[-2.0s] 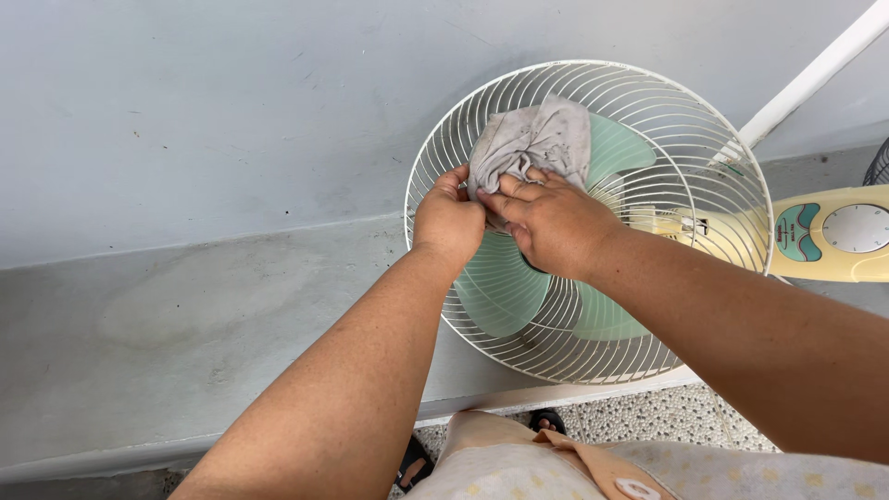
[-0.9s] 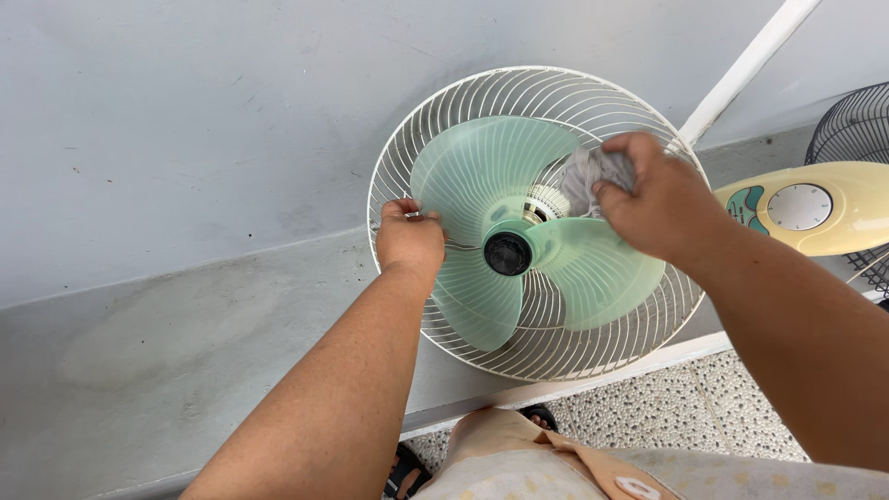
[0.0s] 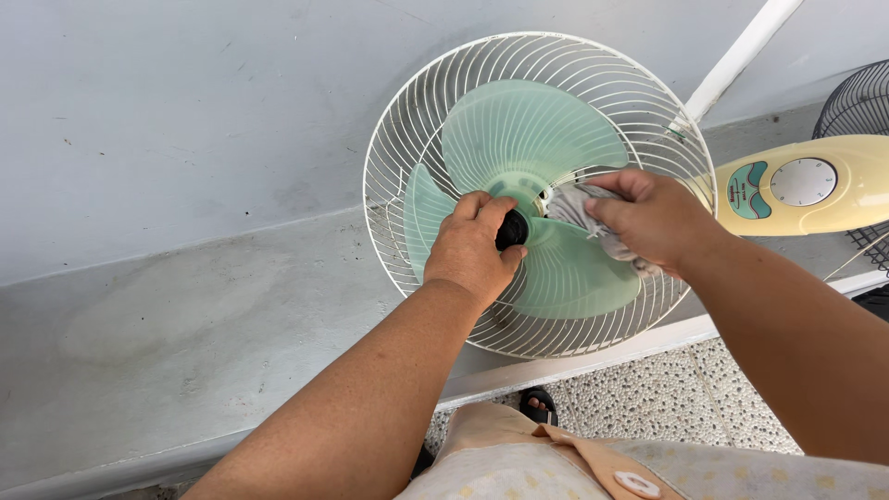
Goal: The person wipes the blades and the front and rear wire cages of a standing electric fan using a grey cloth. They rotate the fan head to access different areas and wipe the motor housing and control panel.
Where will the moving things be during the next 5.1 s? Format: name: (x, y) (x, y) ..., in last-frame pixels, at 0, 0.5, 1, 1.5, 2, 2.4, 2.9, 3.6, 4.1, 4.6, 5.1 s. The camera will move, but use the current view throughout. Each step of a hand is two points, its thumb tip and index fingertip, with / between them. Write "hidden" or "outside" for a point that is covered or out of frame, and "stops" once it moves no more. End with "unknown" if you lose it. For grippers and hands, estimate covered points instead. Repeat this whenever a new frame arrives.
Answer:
grey cloth: (590, 215) (568, 221) (562, 205) (573, 215) (646, 227) (596, 156) (563, 197) (545, 222) (577, 234) (596, 280) (559, 249)
left hand: (524, 256)/(511, 206) (518, 262)/(504, 213) (520, 263)/(501, 213) (525, 266)/(501, 218) (521, 259)/(492, 213) (521, 253)/(486, 213) (511, 265)/(498, 212) (506, 271)/(507, 219) (496, 265)/(507, 214) (484, 259)/(507, 221) (477, 251)/(500, 217)
right hand: (590, 208)/(588, 199) (561, 210)/(540, 201) (564, 197)/(548, 194) (580, 204)/(560, 216) (652, 202)/(620, 206) (610, 159)/(619, 124) (564, 214)/(540, 211) (551, 232)/(539, 216) (604, 240)/(578, 227) (627, 291)/(604, 284) (582, 303)/(551, 286)

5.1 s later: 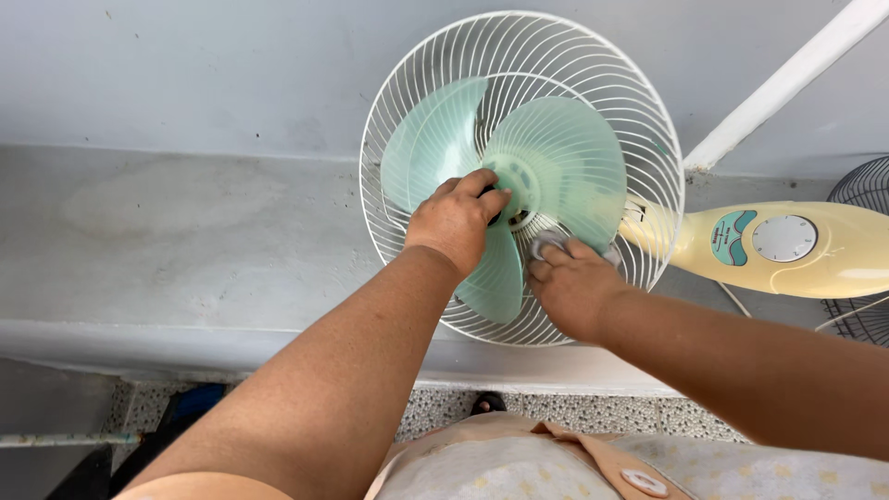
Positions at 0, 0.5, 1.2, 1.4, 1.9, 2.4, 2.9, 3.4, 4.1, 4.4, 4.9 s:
grey cloth: (553, 244) (529, 239) (616, 252) (538, 296) (613, 281) (790, 251) (613, 312) (627, 313) (570, 60) (485, 42) (469, 79)
cream electric fan with green blades and white cage: (525, 197) (533, 188) (569, 166) (569, 166) (569, 166) (569, 166) (569, 166) (550, 177) (528, 196) (532, 200) (613, 187)
left hand: (471, 225)/(502, 197) (474, 226)/(517, 186) (457, 300)/(472, 225) (434, 309)/(450, 245) (417, 316)/(449, 252) (420, 321)/(438, 255) (425, 321)/(442, 256) (464, 300)/(445, 248) (512, 238)/(498, 164) (499, 247)/(524, 188) (420, 227)/(413, 166)
right hand: (562, 302)/(536, 279) (530, 287)/(514, 249) (569, 274)/(561, 251) (558, 300)/(543, 296) (554, 308)/(537, 297) (667, 256)/(675, 264) (539, 331)/(532, 327) (660, 300)/(640, 286) (624, 48)/(617, 26) (529, 23)/outside (471, 85)/(516, 58)

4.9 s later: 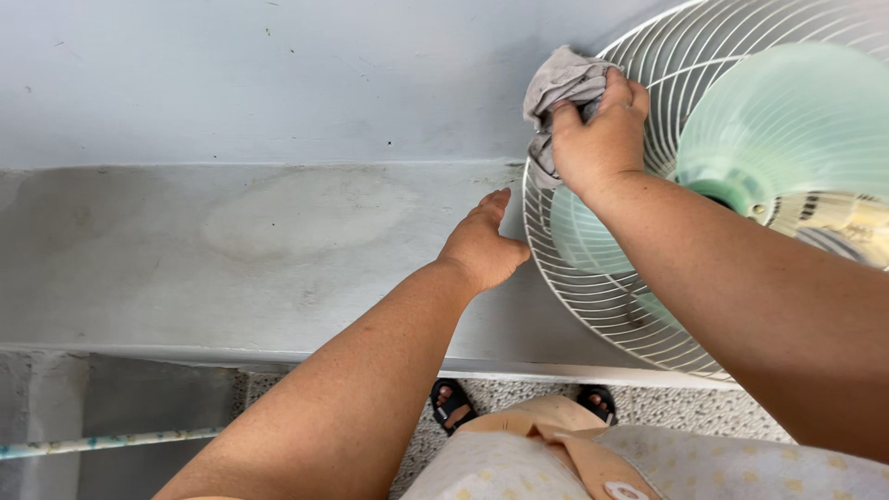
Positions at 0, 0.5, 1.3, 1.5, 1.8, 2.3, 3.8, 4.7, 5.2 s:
grey cloth: (558, 97) (531, 290) (593, 145) (565, 172) (552, 185) (543, 188) (678, 111) (722, 62) (671, 104)
cream electric fan with green blades and white cage: (736, 201) (714, 253) (750, 275) (714, 268) (711, 267) (704, 267) (673, 257) (638, 262) (611, 269)
left hand: (514, 255)/(501, 191) (498, 239)/(504, 170) (521, 216)/(522, 178) (498, 235)/(517, 173) (502, 238)/(518, 173) (505, 240)/(518, 174) (540, 201)/(511, 183) (578, 205)/(570, 135) (539, 202)/(559, 103)
right hand: (562, 105)/(611, 69) (548, 304)/(549, 275) (657, 101)/(674, 103) (564, 153)/(607, 131) (572, 165)/(595, 154) (533, 201)/(559, 171) (733, 91)/(760, 78) (721, 3)/(717, 43) (668, 133)/(677, 64)

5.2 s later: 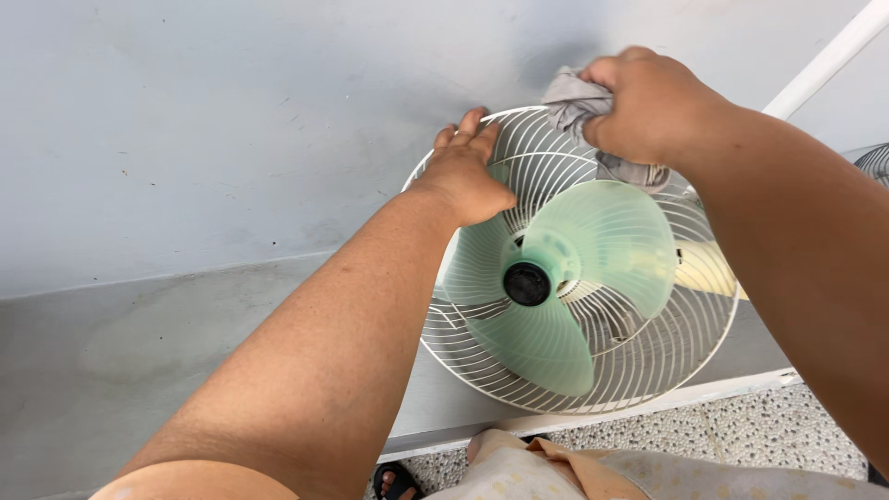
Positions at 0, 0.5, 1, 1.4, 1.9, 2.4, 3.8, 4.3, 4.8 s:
grey cloth: (586, 114) (631, 197) (604, 211) (618, 227) (642, 259) (644, 247) (596, 240) (521, 128) (565, 225)
cream electric fan with green blades and white cage: (563, 271) (520, 269) (507, 278) (508, 286) (515, 264) (515, 252) (526, 254) (513, 248) (518, 255)
left hand: (489, 209)/(494, 122) (443, 157)/(432, 153) (443, 114)/(435, 148) (470, 144)/(475, 148) (498, 176)/(441, 174) (510, 176)/(435, 170) (528, 154)/(430, 135) (504, 153)/(415, 137) (516, 154)/(429, 138)
right hand: (588, 137)/(585, 82) (616, 208)/(621, 164) (601, 210)/(602, 179) (614, 234)/(623, 208) (628, 276)/(648, 240) (649, 235)/(624, 201) (523, 189)/(515, 203) (530, 75)/(492, 95) (495, 172)/(503, 205)

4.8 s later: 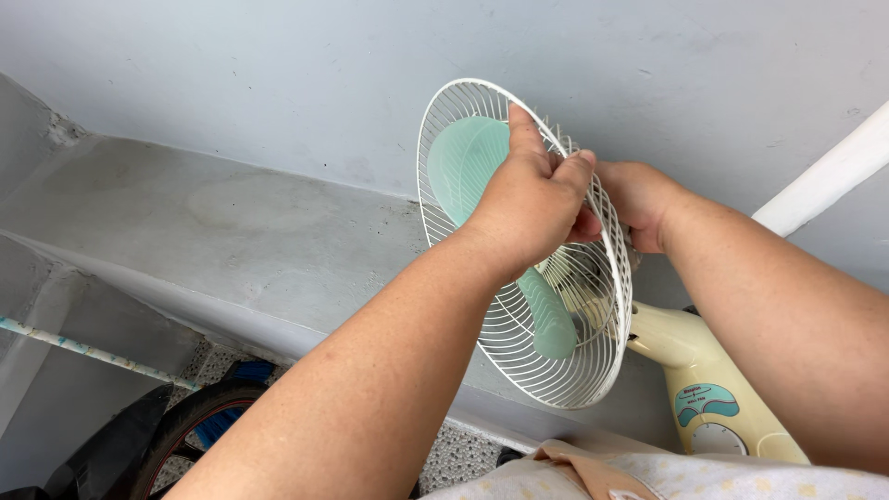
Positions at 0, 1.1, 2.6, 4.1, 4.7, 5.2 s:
grey cloth: (629, 247) (642, 240) (716, 270) (738, 229) (720, 174) (705, 138)
cream electric fan with green blades and white cage: (556, 267) (520, 254) (537, 272) (589, 283) (575, 241) (565, 228)
left hand: (587, 156)/(502, 112) (603, 391)/(586, 320) (486, 397)/(493, 387) (652, 194)/(644, 200) (573, 97)/(562, 83) (496, 85)/(490, 95)
right hand: (570, 166)/(566, 204) (636, 227)/(617, 196) (689, 217)/(680, 220) (660, 191)/(667, 209) (658, 100)/(665, 120) (722, 80)/(718, 97)

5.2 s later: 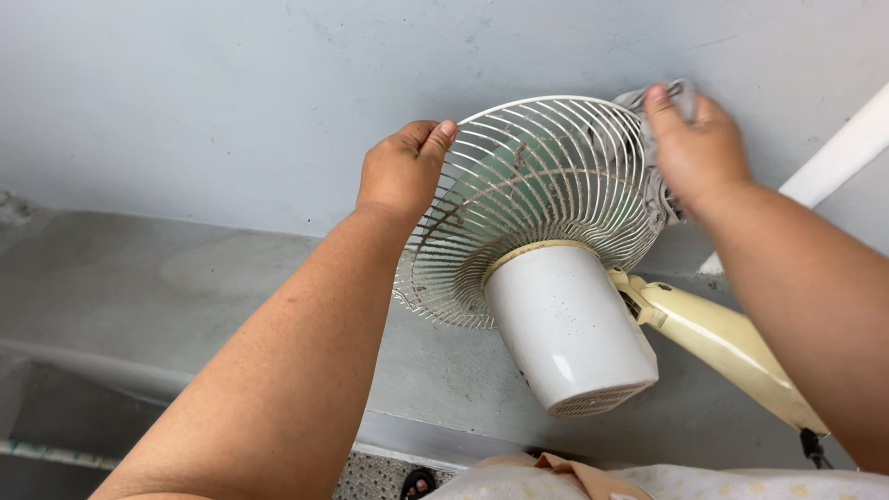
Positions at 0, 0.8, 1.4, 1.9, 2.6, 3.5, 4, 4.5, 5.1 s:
grey cloth: (653, 146) (697, 115) (560, 125) (484, 108) (609, 85) (629, 177) (560, 192) (533, 175) (510, 192)
cream electric fan with green blades and white cage: (539, 247) (546, 212) (532, 217) (550, 214) (551, 221) (564, 212) (550, 230) (546, 233) (597, 208)
left hand: (452, 124)/(448, 133) (483, 44)/(473, 81) (481, 55)/(475, 80) (485, 65)/(488, 70) (502, 54)/(494, 89) (425, 150)/(448, 172) (427, 146)/(445, 172) (434, 146)/(448, 176) (440, 153)/(450, 179)
right hand: (658, 93)/(658, 107) (741, 71)/(741, 53) (588, 156)/(567, 147) (501, 130)/(484, 82) (629, 89)/(620, 70) (634, 184)/(646, 187) (580, 186)/(582, 181) (541, 215)/(531, 188) (492, 261)/(477, 234)

